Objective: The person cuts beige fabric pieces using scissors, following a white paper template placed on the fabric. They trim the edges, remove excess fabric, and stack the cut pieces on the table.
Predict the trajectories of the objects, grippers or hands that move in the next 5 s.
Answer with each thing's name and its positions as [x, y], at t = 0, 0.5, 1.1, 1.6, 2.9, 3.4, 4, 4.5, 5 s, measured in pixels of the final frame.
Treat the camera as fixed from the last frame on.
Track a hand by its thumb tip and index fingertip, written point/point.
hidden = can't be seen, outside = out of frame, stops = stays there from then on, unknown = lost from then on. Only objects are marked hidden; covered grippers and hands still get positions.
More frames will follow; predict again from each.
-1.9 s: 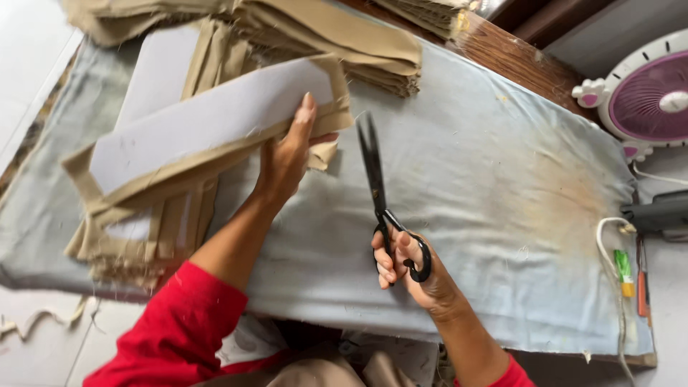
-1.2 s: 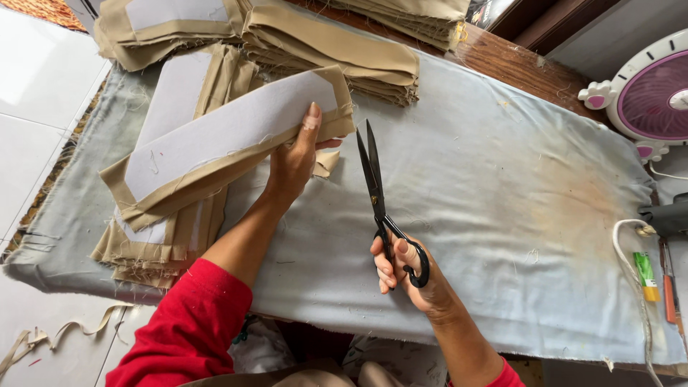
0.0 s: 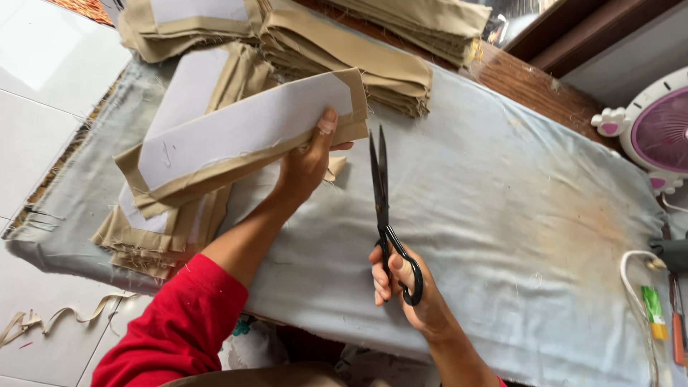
black tailor scissors: [384, 220] [363, 182] [365, 181] [364, 184] [352, 153] stops
beige fabric piece with white template: [243, 134] [220, 129] [233, 131] [231, 130] [228, 130] [222, 130] [226, 130] [215, 104] [219, 105]
left hand: [334, 116]/[336, 100] [305, 93]/[305, 80] [318, 103]/[315, 91] [310, 100]/[307, 91] [310, 90]/[301, 85] [304, 88]/[293, 84] [314, 86]/[305, 89] [277, 99]/[272, 92] [292, 106]/[281, 96]
right hand: [392, 257]/[372, 259] [371, 229]/[356, 224] [370, 226]/[366, 231] [362, 226]/[373, 237] [352, 190]/[353, 205] [347, 187]/[354, 204] [350, 188]/[357, 206] [357, 202]/[357, 201] [352, 202]/[357, 206]

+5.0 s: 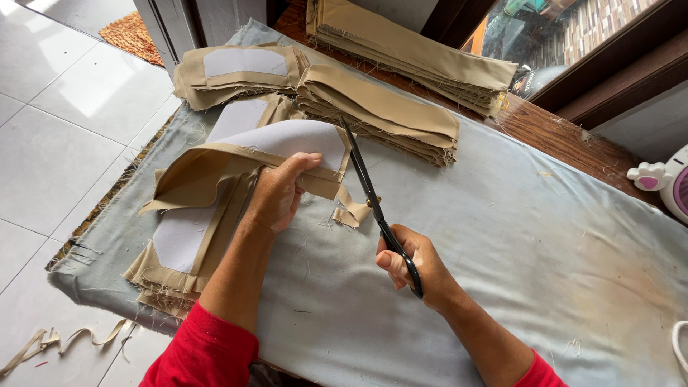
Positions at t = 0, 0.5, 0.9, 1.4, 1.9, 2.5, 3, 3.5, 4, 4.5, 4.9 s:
black tailor scissors: [376, 209] [377, 209] [380, 210] [397, 206] [407, 217] [408, 219] [407, 220] [407, 220] [422, 204] [423, 181] [421, 145]
beige fabric piece with white template: [253, 154] [253, 153] [252, 154] [255, 133] [249, 132] [248, 134] [247, 135] [248, 134] [249, 135] [342, 245] [325, 221]
left hand: [321, 157]/[311, 145] [320, 160]/[309, 151] [323, 159]/[314, 151] [308, 152]/[309, 155] [302, 151]/[301, 141] [303, 156]/[302, 145] [306, 158]/[306, 149] [302, 156]/[301, 149] [316, 161]/[313, 131] [366, 300]/[361, 299] [318, 198]/[311, 175]
right hand: [375, 254]/[379, 257] [375, 250]/[388, 262] [380, 247]/[389, 262] [418, 250]/[415, 248] [429, 264]/[436, 259] [428, 266]/[437, 260] [428, 265]/[435, 260] [428, 264]/[434, 260] [434, 248]/[439, 247] [412, 217]/[408, 219] [355, 188]/[377, 190]

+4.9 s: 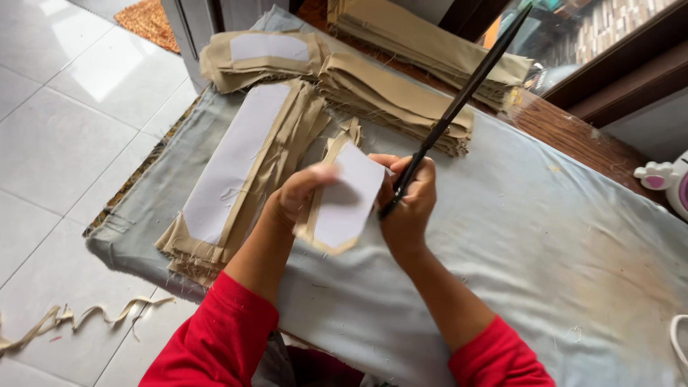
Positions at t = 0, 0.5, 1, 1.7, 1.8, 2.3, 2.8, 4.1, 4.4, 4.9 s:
black tailor scissors: [441, 127] [449, 116] [467, 129] [473, 108] [473, 108] [365, 187] stops
beige fabric piece with white template: [344, 199] [334, 122] [308, 95] [336, 160] [333, 164] [281, 158] stops
left hand: [336, 177]/[330, 155] [351, 173]/[366, 142] [279, 115]/[311, 90] [391, 151]/[391, 133] [385, 148]/[385, 127] [312, 130]/[317, 103] [324, 135]/[332, 121] [321, 136]/[346, 128] [318, 134]/[344, 127] [324, 133]/[347, 115]
right hand: [375, 167]/[396, 170] [378, 166]/[392, 169] [409, 150]/[413, 161] [424, 152]/[424, 158] [426, 149]/[426, 155] [361, 226]/[350, 238] [358, 223]/[356, 238] [356, 222]/[357, 240] [353, 223]/[357, 242] [353, 224]/[361, 247]

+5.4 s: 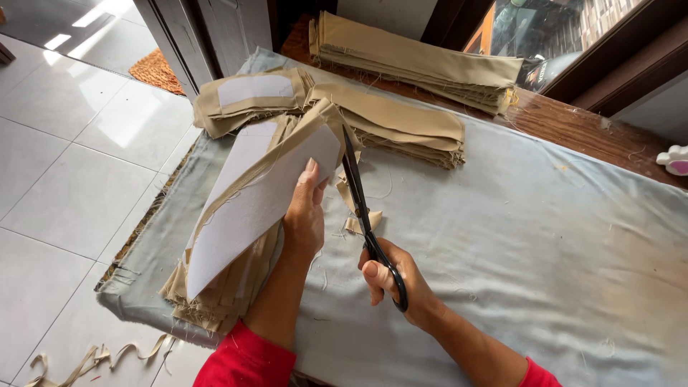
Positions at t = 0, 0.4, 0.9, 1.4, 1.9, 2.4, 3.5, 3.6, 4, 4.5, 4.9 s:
black tailor scissors: [364, 220] [370, 217] [368, 217] [368, 220] [378, 219] [382, 219] [393, 227] [393, 225] [394, 225] [431, 214] [486, 232]
beige fabric piece with white template: [263, 193] [266, 188] [265, 186] [267, 184] [283, 182] [285, 183] [239, 164] [240, 164] [242, 165] [247, 168] [289, 166]
left hand: [314, 171]/[316, 154] [318, 175]/[316, 161] [312, 178]/[316, 170] [313, 179]/[316, 171] [326, 186]/[330, 179] [329, 191]/[338, 184] [280, 165]/[290, 165] [281, 165]/[290, 165] [282, 166]/[294, 164] [299, 166]/[310, 167] [322, 223]/[319, 208]
right hand: [364, 264]/[366, 273] [373, 261]/[371, 270] [370, 262]/[374, 274] [365, 262]/[374, 277] [369, 258]/[377, 277] [376, 253]/[379, 273] [411, 270]/[426, 271] [412, 269]/[425, 270] [412, 266]/[422, 268] [444, 253]/[458, 255] [510, 266]/[509, 240]

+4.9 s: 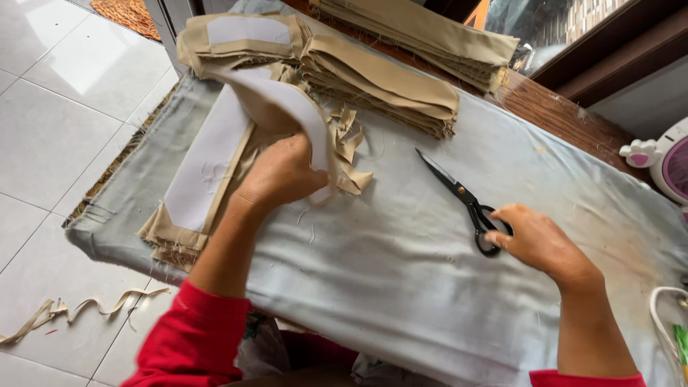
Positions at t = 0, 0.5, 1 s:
black tailor scissors: [469, 201] [515, 234] [515, 234]
beige fabric piece with white template: [285, 113] [370, 144] [362, 135]
left hand: [315, 175]/[312, 161] [357, 100]/[355, 46] [330, 90]/[324, 78]
right hand: [487, 234]/[489, 211] [395, 148]/[389, 148] [376, 105]/[377, 115]

